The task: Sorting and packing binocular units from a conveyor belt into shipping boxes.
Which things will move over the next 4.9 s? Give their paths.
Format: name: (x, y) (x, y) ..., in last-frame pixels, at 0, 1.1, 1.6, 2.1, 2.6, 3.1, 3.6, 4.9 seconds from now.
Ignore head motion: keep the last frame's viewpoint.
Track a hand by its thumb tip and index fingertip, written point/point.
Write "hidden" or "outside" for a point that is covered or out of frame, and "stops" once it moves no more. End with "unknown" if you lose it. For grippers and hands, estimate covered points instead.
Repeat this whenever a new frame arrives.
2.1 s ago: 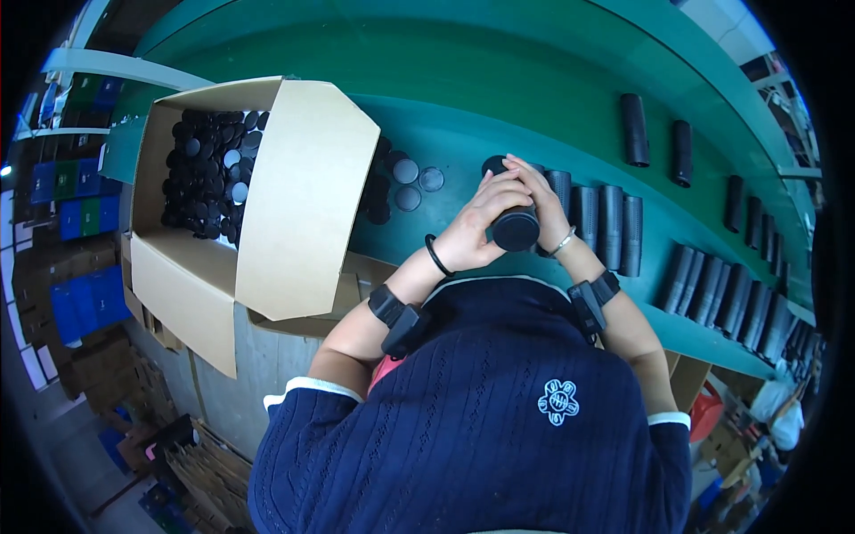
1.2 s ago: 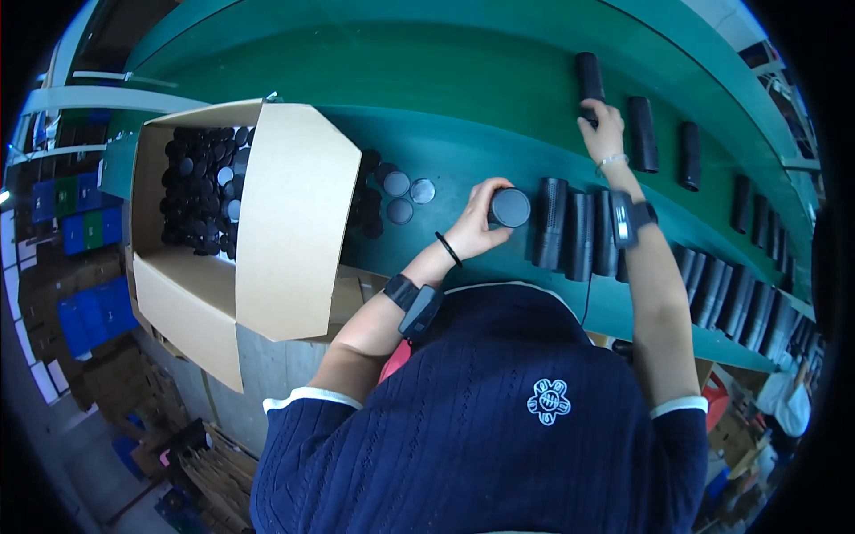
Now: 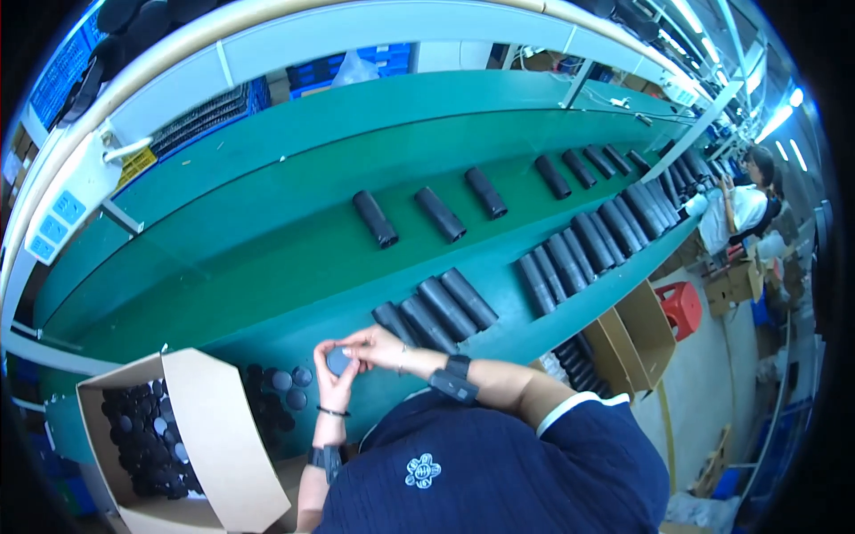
black cylindrical tube: (339, 360) (345, 245) (319, 265) stops
black cylindrical tube: (395, 326) (401, 335) (354, 352) (363, 347) (367, 346) (372, 380) (379, 390) (344, 400)
round black cap: hidden (381, 307) (340, 340) (350, 344) (356, 348) (361, 352) (376, 377) (343, 339)
left hand: (358, 361)/(334, 342) (400, 322)/(372, 301) (360, 352)/(338, 333) (362, 351)/(351, 334) (374, 363)/(346, 338) (376, 367)/(365, 348) (387, 402)/(377, 379) (344, 405)/(321, 382)
right hand: (346, 351)/(337, 346) (367, 250)/(372, 224) (346, 300)/(344, 303) (360, 343)/(346, 332) (368, 366)/(350, 336) (376, 354)/(360, 338) (384, 379)/(366, 378) (350, 325)/(326, 333)

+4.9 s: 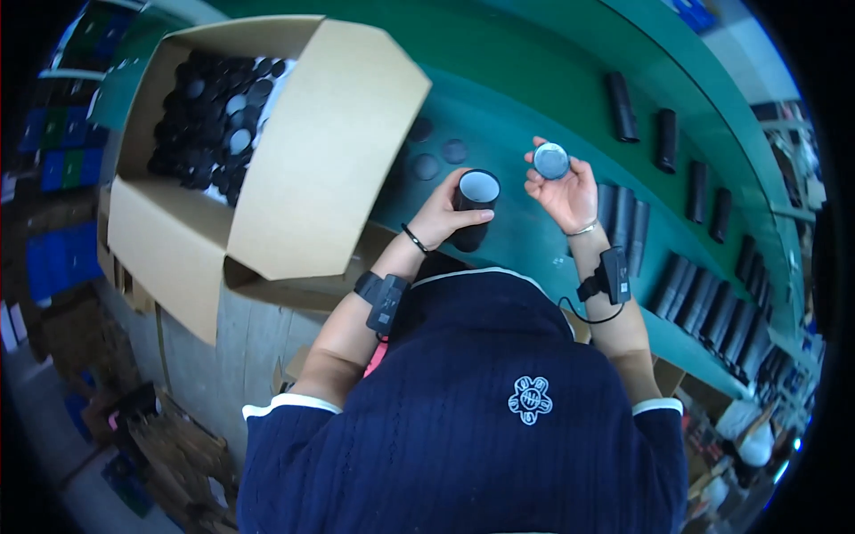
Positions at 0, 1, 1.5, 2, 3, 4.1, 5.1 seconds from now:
black cylindrical tube: (473, 208) (647, 265) (615, 226) (604, 213) (591, 220) (579, 213) (648, 104)
round black cap: (550, 160) (601, 208) (623, 234) (603, 216) (585, 217) (558, 217) (592, 72)
left hand: (492, 216)/(485, 174) (573, 244)/(585, 205) (554, 234)/(562, 187) (562, 223)/(565, 182) (581, 232)/(578, 197) (562, 233)/(564, 188) (522, 148)/(524, 151)
right hand: (573, 156)/(537, 139) (609, 232)/(602, 184) (648, 245)/(628, 209) (610, 228)/(605, 195) (584, 236)/(590, 199) (568, 216)/(560, 199) (592, 129)/(617, 116)

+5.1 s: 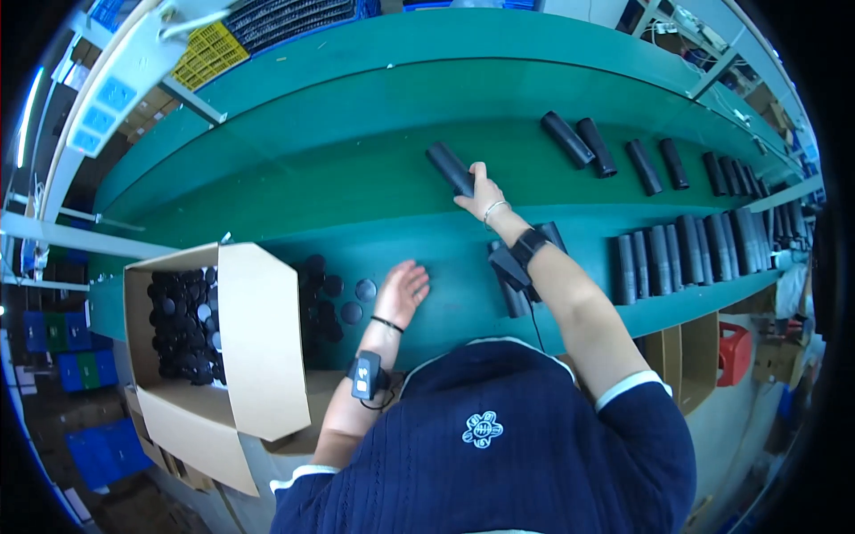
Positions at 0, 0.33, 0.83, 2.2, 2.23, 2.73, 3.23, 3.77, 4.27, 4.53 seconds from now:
black cylindrical tube: (566, 139) (566, 139) (565, 132) (557, 168) stops
black cylindrical tube: (452, 170) (529, 155) stops
black cylindrical tube: (509, 283) (509, 283) (482, 273) (429, 303) (429, 304) (429, 229) (404, 166) (383, 185) stops
black cylindrical tube: (527, 258) (527, 258) (527, 258) (527, 258) (527, 258) (527, 258) (528, 251) (475, 291) (463, 301) (458, 288)
round black cap: (436, 150) (446, 133) (446, 133) hidden hidden hidden hidden hidden hidden hidden
left hand: (404, 263)/(414, 260) (467, 269)/(465, 265) (487, 273)/(463, 251) (461, 303)/(448, 274) (460, 302)/(448, 274) (444, 236)/(424, 219) (441, 187)/(426, 172) (480, 314)/(475, 269) (473, 307)/(468, 281) (454, 280)/(460, 266)
right hand: (461, 200)/(476, 171) (489, 185)/(491, 156) (576, 164)/(575, 136) (459, 280)/(449, 271) (459, 281)/(449, 271) (512, 265)/(504, 255) (530, 284)/(547, 248) (500, 275)/(487, 264) (487, 293)/(478, 285) (478, 282)/(473, 273)

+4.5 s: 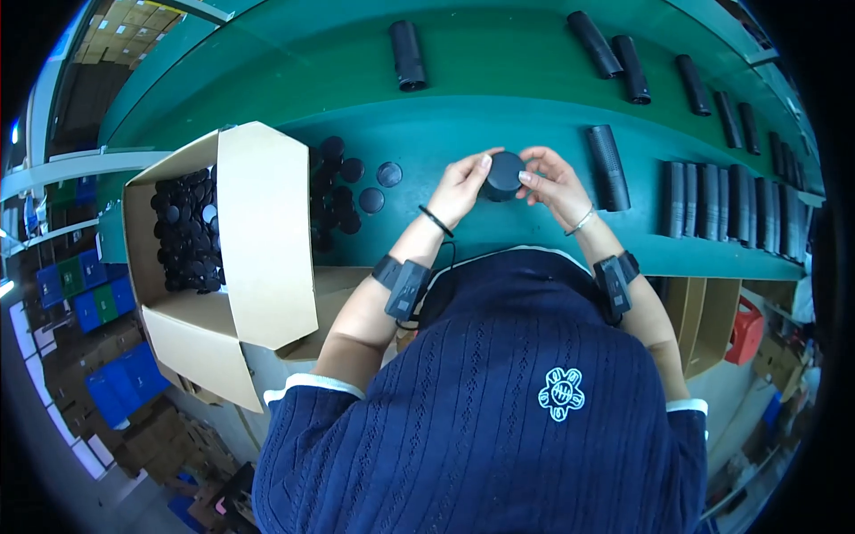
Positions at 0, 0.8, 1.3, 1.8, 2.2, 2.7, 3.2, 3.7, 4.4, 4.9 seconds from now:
black cylindrical tube: (501, 176) (508, 166) (355, 62) (343, 70) stops
black cylindrical tube: (608, 167) (608, 167) (605, 170) (529, 159) (519, 182) (516, 188) (554, 174) (754, 216) (750, 197) (739, 205)
row of black tubes: (721, 203) (721, 203) (721, 203) (721, 203) (721, 203) (721, 203) (721, 203) (721, 203) (721, 203) (693, 200)
left hand: (495, 167)/(502, 154) (517, 195)/(501, 145) (371, 74)/(335, 63) (540, 182)/(534, 129) (534, 208)/(528, 158) (528, 207)/(534, 167) (497, 142)/(513, 132) (515, 170)/(522, 167) (587, 186)/(590, 185) (649, 192)/(637, 185)
right hand: (524, 173)/(518, 162) (538, 159)/(523, 149) (601, 176)/(619, 156) (536, 182)/(538, 139) (540, 181)/(529, 163) (543, 190)/(532, 169) (569, 208)/(577, 170) (748, 238)/(767, 241) (749, 226)/(769, 224) (649, 221)/(670, 210)

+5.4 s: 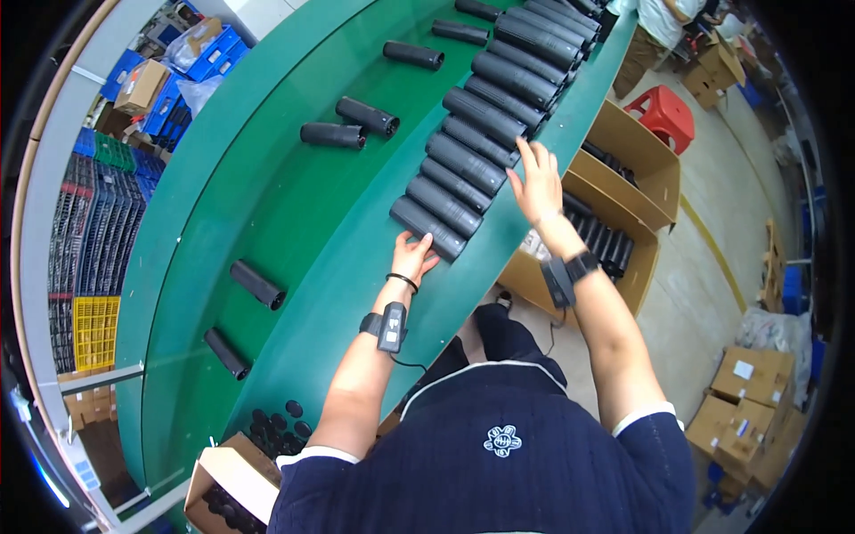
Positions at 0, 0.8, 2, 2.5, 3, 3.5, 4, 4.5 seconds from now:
row of black tubes: (461, 172) (451, 171) (473, 147) stops
bunch of black tubes: (594, 234) (594, 234) (594, 234) (594, 234) (580, 204) stops
left hand: (431, 234)/(416, 231) (418, 236)/(404, 236) (547, 259)/(547, 260) (538, 217)/(536, 221) (526, 200)/(516, 189) (521, 199)/(516, 193) (523, 204)/(520, 189) (546, 209)/(532, 193)
right hand: (513, 173)/(521, 141) (543, 179)/(543, 150) (602, 313)/(602, 308) (590, 245)/(588, 241) (567, 231)/(578, 227) (585, 235)/(596, 235) (590, 239)/(599, 237) (584, 228)/(584, 229)

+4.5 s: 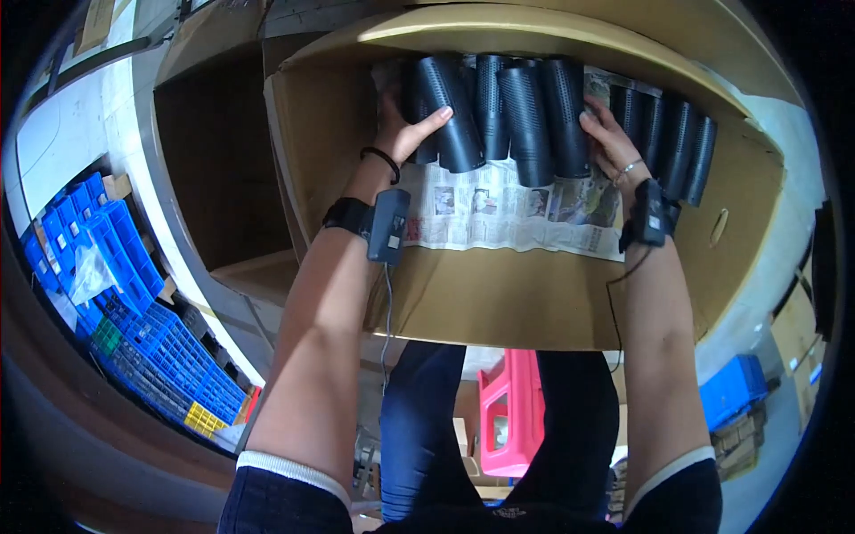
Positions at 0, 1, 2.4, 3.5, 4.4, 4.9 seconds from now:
bunch of black tubes: (497, 117) (499, 131) (567, 362) outside (279, 507) (285, 499)
black cylindrical tube: hidden hidden (505, 375) outside (304, 511) (305, 507)
left hand: (447, 117)/(401, 82) (468, 115)/(452, 91) (518, 375)/(541, 326) outside (284, 511)/(282, 496) (288, 508)/(286, 495)
right hand: (580, 115)/(581, 98) (559, 117)/(545, 91) (623, 348)/(614, 303) outside (254, 515)/(250, 493) (258, 501)/(230, 475)

